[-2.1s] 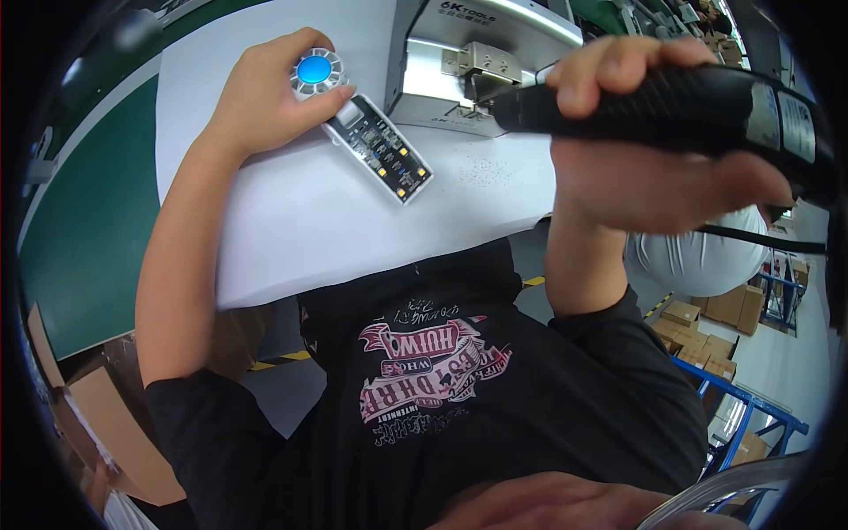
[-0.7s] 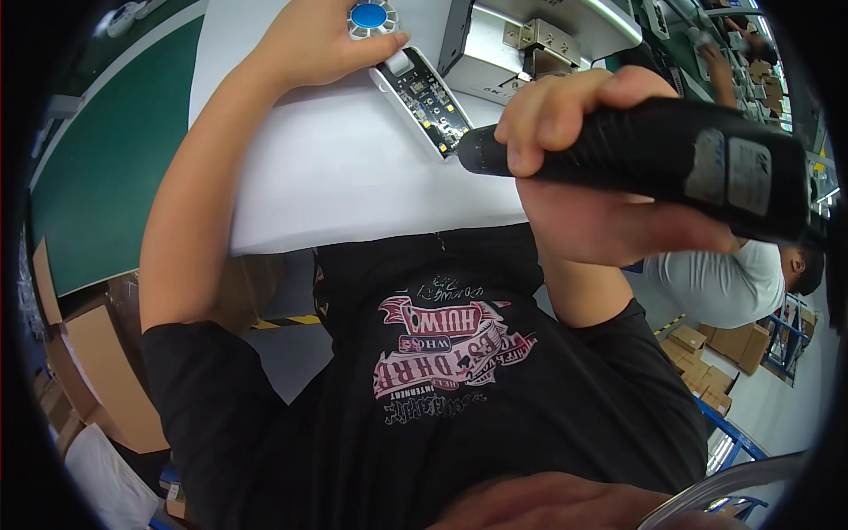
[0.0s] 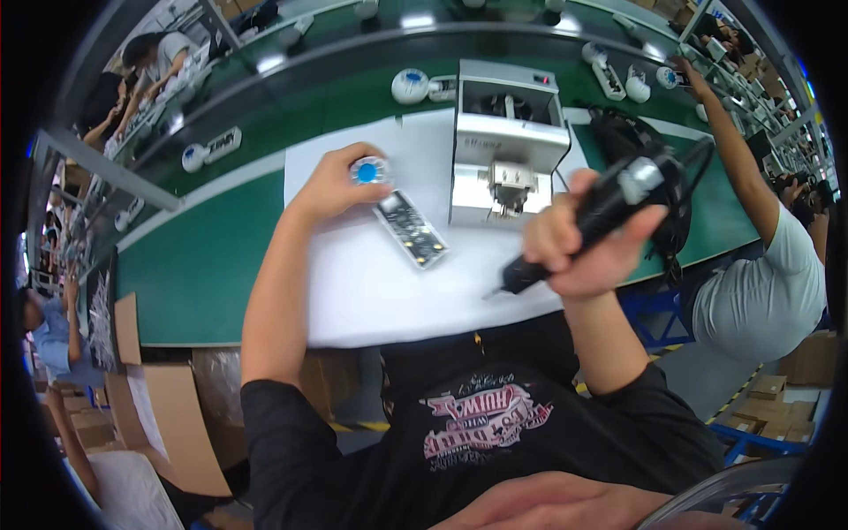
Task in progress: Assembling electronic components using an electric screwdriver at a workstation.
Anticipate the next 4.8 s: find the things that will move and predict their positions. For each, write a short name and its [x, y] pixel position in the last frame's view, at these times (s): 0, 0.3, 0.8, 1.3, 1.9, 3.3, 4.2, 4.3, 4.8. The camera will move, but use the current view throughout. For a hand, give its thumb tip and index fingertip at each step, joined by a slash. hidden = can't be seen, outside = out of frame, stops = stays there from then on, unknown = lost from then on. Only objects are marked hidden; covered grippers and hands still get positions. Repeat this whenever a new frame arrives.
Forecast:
black electric screwdriver: [592, 219] [647, 182] hidden hidden hidden [553, 170] [551, 159] [552, 158] [629, 143]
white handheld fan with blue cap and exposed circuit board: [395, 209] [309, 99] [248, 120] stops
white handheld fan with blue cap and exposed circuit board: [603, 70] [603, 70] [603, 70] [603, 70] [603, 70] [603, 70] [466, 48] [472, 61] [452, 192]
left hand: [383, 187]/[379, 156] [301, 105]/[274, 120] [360, 117]/[348, 118] [402, 132]/[387, 136] [403, 136]/[388, 141] [404, 114]/[393, 118] [383, 47]/[354, 38] [353, 57]/[331, 50] [444, 185]/[431, 151]
right hand: [671, 226]/[575, 183] [698, 152]/[645, 134] [559, 99]/[542, 116] [558, 132]/[548, 133] [566, 136]/[566, 131] [545, 136]/[562, 151] [543, 133]/[563, 147] [543, 132]/[563, 146] [649, 127]/[624, 114]

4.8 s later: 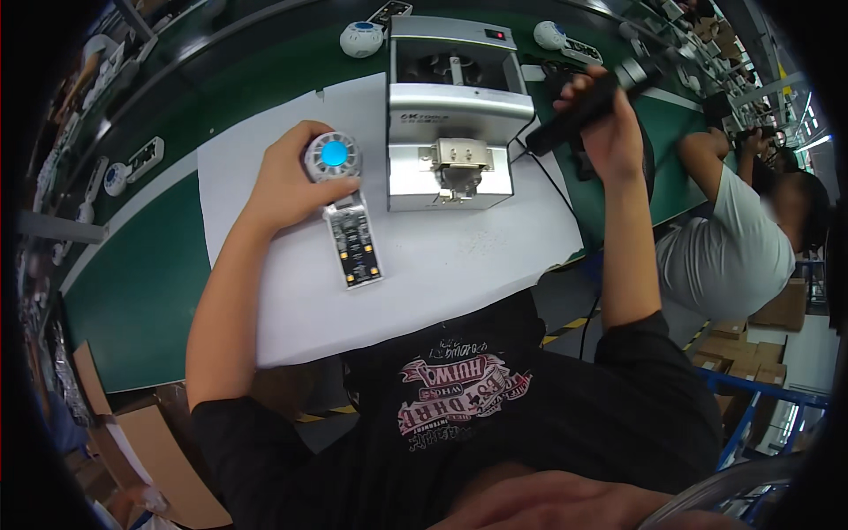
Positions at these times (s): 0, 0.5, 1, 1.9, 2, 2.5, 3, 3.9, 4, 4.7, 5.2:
black electric screwdriver: [592, 103] [650, 194] [534, 205] [520, 193] [596, 192] [515, 212] [457, 215] [547, 234] [542, 232] [597, 193] [522, 240]
white handheld fan with blue cap and exposed circuit board: [346, 205] [379, 215] [389, 231] [381, 240] [383, 239] [388, 233] [394, 232] [369, 210] [369, 211] [368, 216] [371, 204]
left hand: [351, 177]/[333, 134] [378, 196]/[354, 148] [386, 212]/[366, 164] [384, 216]/[364, 175] [384, 214]/[364, 174] [386, 210]/[366, 169] [393, 208]/[369, 168] [366, 188]/[342, 152] [367, 187]/[343, 151] [361, 191]/[342, 154] [367, 184]/[340, 148]
right hand: [621, 85]/[584, 67] [768, 270]/[674, 105] [691, 301]/[509, 106] [666, 271]/[480, 111] [714, 286]/[593, 99] [670, 279]/[491, 117] [613, 285]/[412, 130] [668, 300]/[528, 172] [660, 302]/[525, 177] [698, 284]/[586, 126] [643, 305]/[499, 164]

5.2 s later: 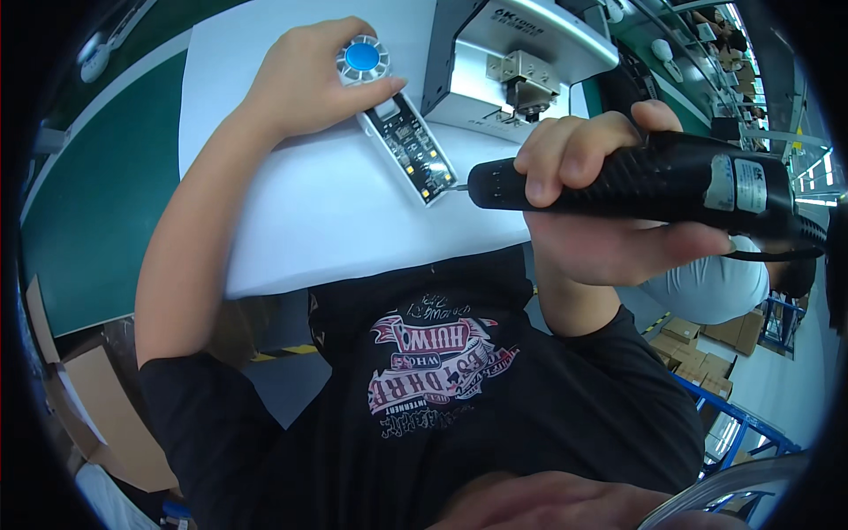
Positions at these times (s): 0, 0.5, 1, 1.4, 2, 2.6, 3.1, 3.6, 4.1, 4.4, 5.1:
black electric screwdriver: [633, 180] [602, 193] [665, 165] [629, 168] [617, 162] [709, 166] [646, 140] [619, 162] [700, 158] [717, 152] [629, 162]
white handheld fan with blue cap and exposed circuit board: [392, 114] [392, 116] [371, 127] outside outside outside outside outside outside outside hidden
white handheld fan with blue cap and exposed circuit board: hidden hidden outside outside outside [419, 105] [439, 147] [438, 144] [433, 145] [439, 144] [438, 133]
left hand: [396, 88]/[367, 45] [394, 88]/[368, 47] [375, 94]/[360, 45] outside outside [389, 84]/[365, 34] [442, 128]/[422, 86] [445, 126]/[424, 87] [437, 127]/[418, 89] [438, 127]/[420, 87] [444, 114]/[416, 77]
right hand: [720, 278]/[656, 91] [697, 276]/[598, 110] [713, 155]/[677, 126] [664, 154]/[628, 133] [650, 152]/[614, 132] [769, 208]/[742, 112] [732, 232]/[663, 67] [704, 271]/[643, 86] [762, 280]/[768, 122] [756, 272]/[773, 139] [720, 260]/[667, 86]

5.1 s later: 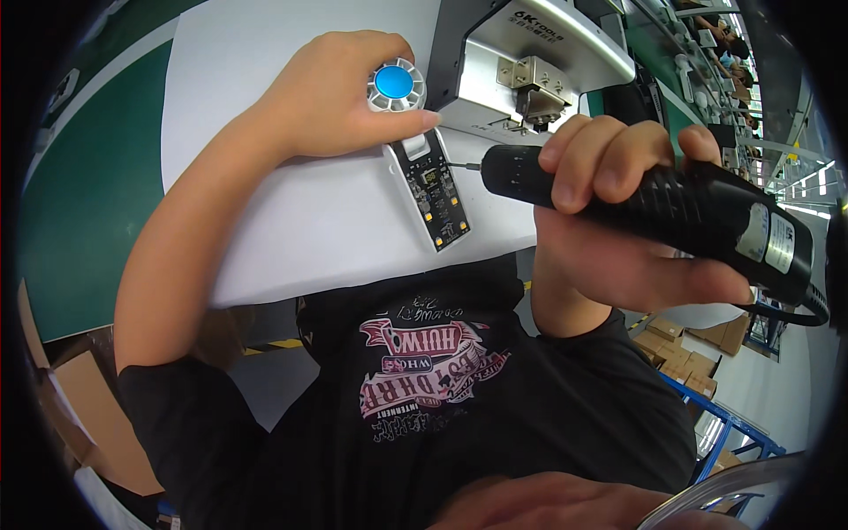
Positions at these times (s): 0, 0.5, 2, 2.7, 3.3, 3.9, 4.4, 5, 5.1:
black electric screwdriver: [649, 205] [633, 202] [651, 191] [643, 219] [695, 236] [654, 240] [637, 240] [700, 186] [661, 213]
white handheld fan with blue cap and exposed circuit board: [417, 147] [420, 146] [411, 147] [392, 117] [390, 119] [393, 116] [395, 113] [382, 120] [386, 118]
left hand: [426, 121]/[395, 75] [430, 119]/[398, 73] [418, 117]/[387, 76] [395, 88]/[369, 48] [401, 86]/[370, 48] [392, 84]/[369, 43] [392, 84]/[370, 43] [385, 89]/[360, 51] [388, 85]/[362, 47]
right hand: [732, 319]/[717, 126] [715, 321]/[688, 117] [742, 329]/[736, 129] [716, 317]/[676, 146] [749, 358]/[768, 206] [712, 348]/[705, 175] [694, 344]/[673, 169] [749, 308]/[738, 113] [748, 309]/[722, 132]

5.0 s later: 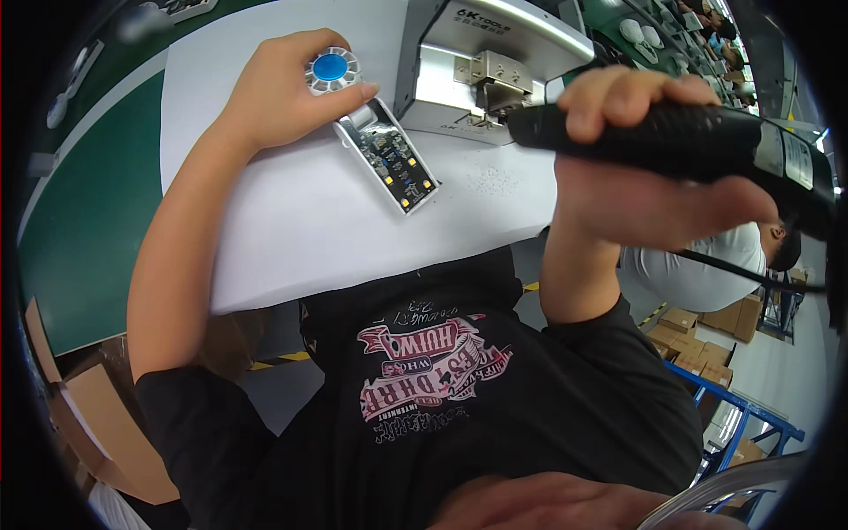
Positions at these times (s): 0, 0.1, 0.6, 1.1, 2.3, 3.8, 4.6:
black electric screwdriver: [669, 140] [634, 175] [588, 219] [575, 144] [529, 51] hidden [637, 97]
white handheld fan with blue cap and exposed circuit board: [366, 123] [372, 120] [384, 110] [361, 120] [144, 28] stops
left hand: [366, 94]/[341, 62] [368, 90]/[343, 58] [372, 86]/[336, 60] [357, 98]/[339, 66] [342, 7]/[315, 15] outside/[330, 1] outside
right hand: [746, 265]/[690, 56] [746, 268]/[676, 77] [694, 338]/[635, 137] [698, 182]/[574, 82] [526, 19]/[506, 35] [540, 42]/[523, 42] [669, 84]/[639, 62]

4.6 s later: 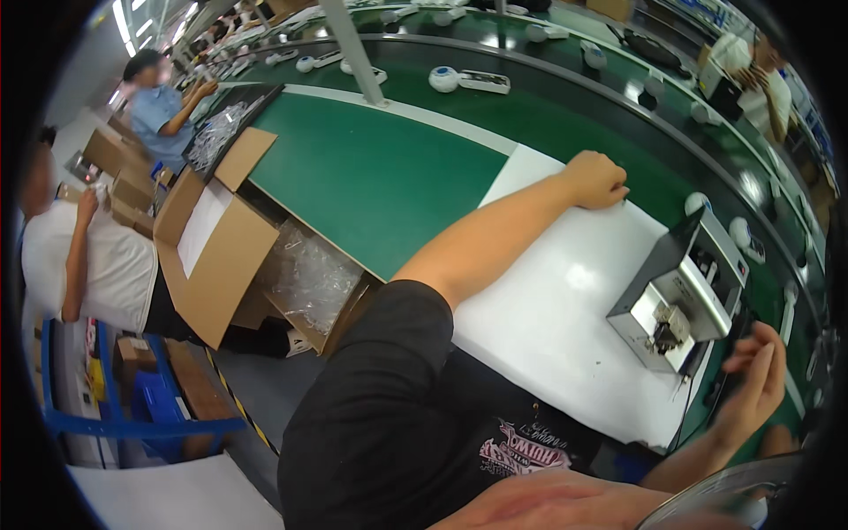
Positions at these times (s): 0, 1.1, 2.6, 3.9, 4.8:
right hand: [759, 348]/[750, 330] [352, 297]/[386, 297] [353, 310]/[389, 298] [363, 311]/[402, 298] [355, 309]/[383, 301]

